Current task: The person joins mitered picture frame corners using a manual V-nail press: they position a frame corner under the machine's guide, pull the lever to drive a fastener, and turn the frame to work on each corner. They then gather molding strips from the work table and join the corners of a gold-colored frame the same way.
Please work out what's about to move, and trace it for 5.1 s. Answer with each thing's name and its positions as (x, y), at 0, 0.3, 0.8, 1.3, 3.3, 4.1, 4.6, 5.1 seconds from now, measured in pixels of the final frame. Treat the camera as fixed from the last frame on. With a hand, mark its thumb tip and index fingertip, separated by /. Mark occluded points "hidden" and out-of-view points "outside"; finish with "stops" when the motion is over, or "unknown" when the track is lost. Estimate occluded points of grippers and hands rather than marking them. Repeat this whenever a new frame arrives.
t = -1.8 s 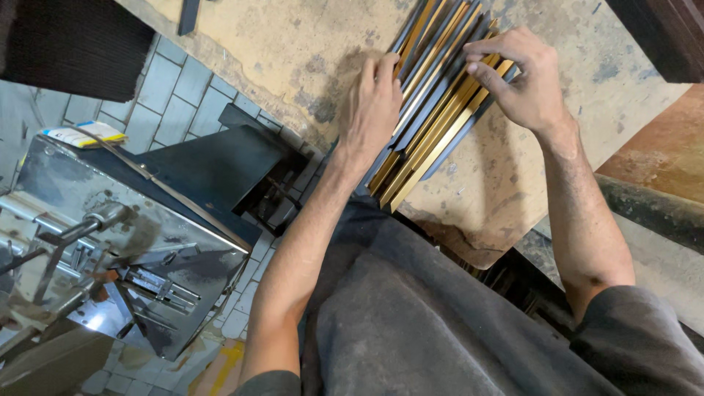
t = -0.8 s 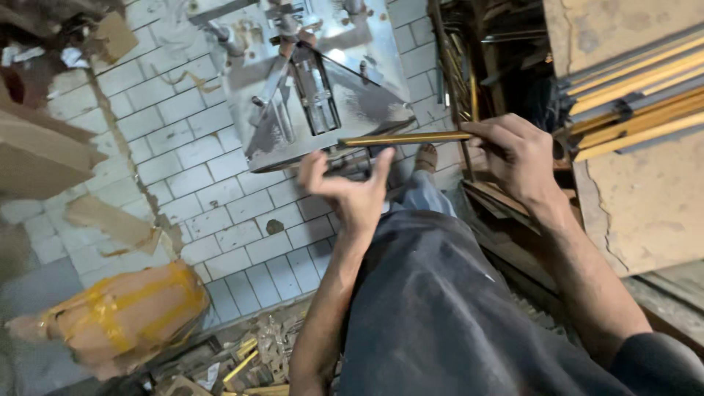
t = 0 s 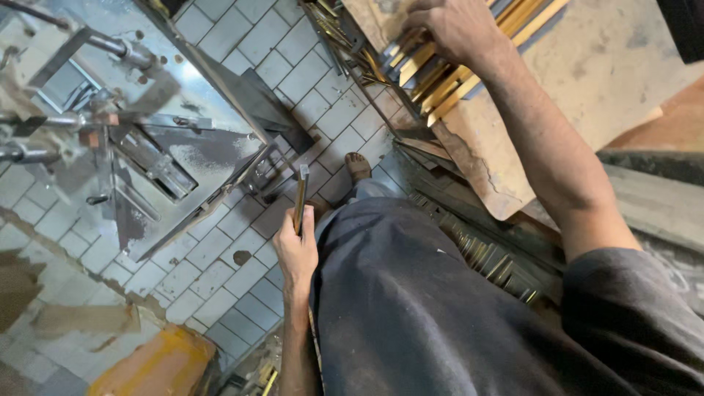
short gold molding strip: (300, 204) (291, 215) (298, 178) (163, 208) (138, 167) (141, 158) (222, 173) hidden
long gold molding strip: hidden hidden (272, 92) (254, 200) hidden (203, 129) (318, 137) (489, 46)
left hand: (306, 210)/(306, 212) (299, 219)/(297, 220) (294, 199)/(285, 188) (168, 232)/(148, 233) (146, 166)/(129, 159) (154, 169)/(137, 162) (214, 240)/(198, 234) (345, 154)/(337, 131)
right hand: (424, 36)/(413, 23) (432, 28)/(413, 16) (272, 44)/(258, 19) (282, 193)/(255, 189) unknown

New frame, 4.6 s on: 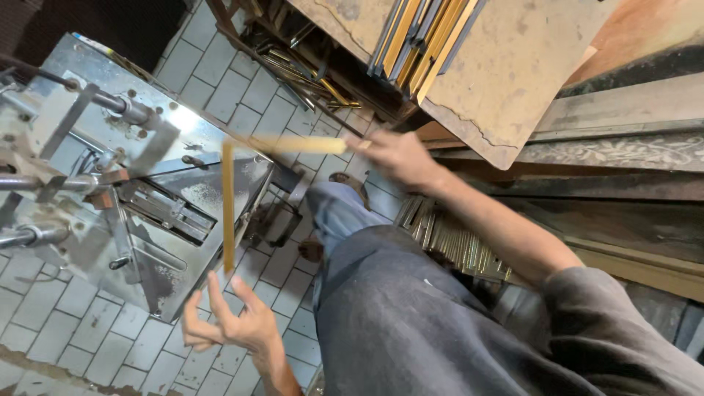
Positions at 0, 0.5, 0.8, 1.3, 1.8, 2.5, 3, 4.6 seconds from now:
long gold molding strip: (310, 144) (429, 31) outside outside hidden hidden hidden hidden
short gold molding strip: hidden hidden (403, 27) (257, 133) (201, 288) (239, 250) (146, 221) (142, 218)
long gold molding strip: hidden hidden hidden hidden hidden (256, 215) (244, 162) hidden
left hand: (237, 275)/(219, 273) (337, 155)/(325, 134) (367, 96)/(357, 62) (279, 156)/(263, 144) (214, 280)/(183, 270) (245, 273)/(233, 274) (167, 244)/(148, 238) (154, 228)/(140, 225)
right hand: (369, 145)/(348, 127) (446, 10)/(437, 11) (418, 7)/(425, 6) (394, 26)/(374, 15) outside (263, 248)/(242, 230) (252, 168)/(223, 164) unknown

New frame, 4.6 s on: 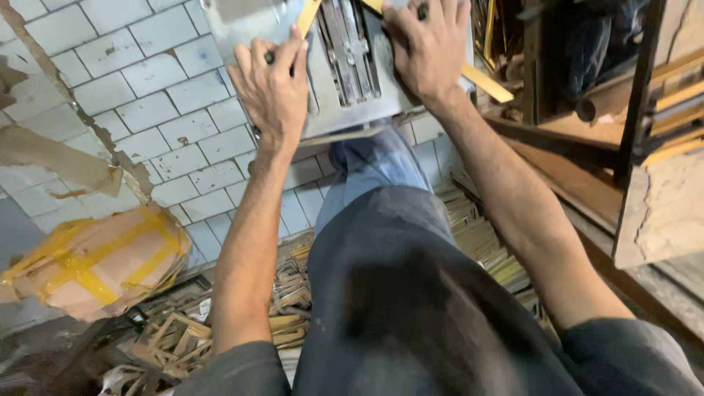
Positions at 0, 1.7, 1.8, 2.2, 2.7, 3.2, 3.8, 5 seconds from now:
short gold molding strip: hidden hidden hidden hidden (407, 38) (411, 23) (407, 33) outside
long gold molding strip: hidden hidden hidden hidden (408, 170) (386, 150) (411, 175) (402, 114)
short gold molding strip: (303, 24) (335, 178) (342, 168) (316, 207) (290, 210) (299, 203) (293, 200) (299, 167)
long gold molding strip: hidden (370, 123) (379, 124) (322, 121) (263, 74) (271, 78) (279, 84) (275, 37)
left hand: (303, 44)/(296, 29) (323, 132)/(337, 116) (323, 133)/(341, 116) (284, 160)/(279, 140) (249, 136)/(247, 103) (268, 116)/(268, 80) (306, 49)/(296, 22) outside

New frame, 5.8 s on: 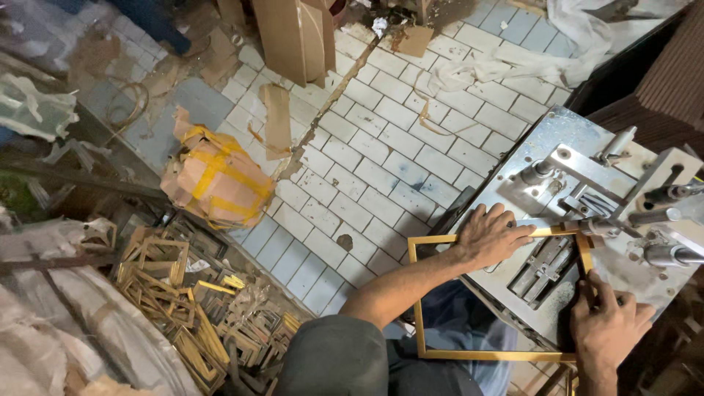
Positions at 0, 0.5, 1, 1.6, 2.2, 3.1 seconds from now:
short gold molding strip: (590, 284) (592, 289) (602, 281) (465, 358) (404, 316) (409, 306)
long gold molding strip: (508, 356) (511, 354) (521, 352) (414, 269) (470, 259) (469, 247)
short gold molding strip: (417, 298) (419, 297) (432, 291) (500, 244) (572, 302) (582, 311)
long gold molding strip: (495, 234) (497, 235) (509, 230) (557, 328) (490, 381) (499, 373)
left hand: (533, 242)/(535, 227) (527, 249)/(535, 229) (440, 345)/(447, 350) (424, 233)/(427, 226) (574, 257)/(558, 249) (518, 252)/(526, 238)
right hand: (580, 288)/(591, 275) (585, 286)/(596, 275) (595, 286)/(606, 273) (517, 353)/(520, 351) (548, 348)/(564, 343) (576, 302)/(584, 287)

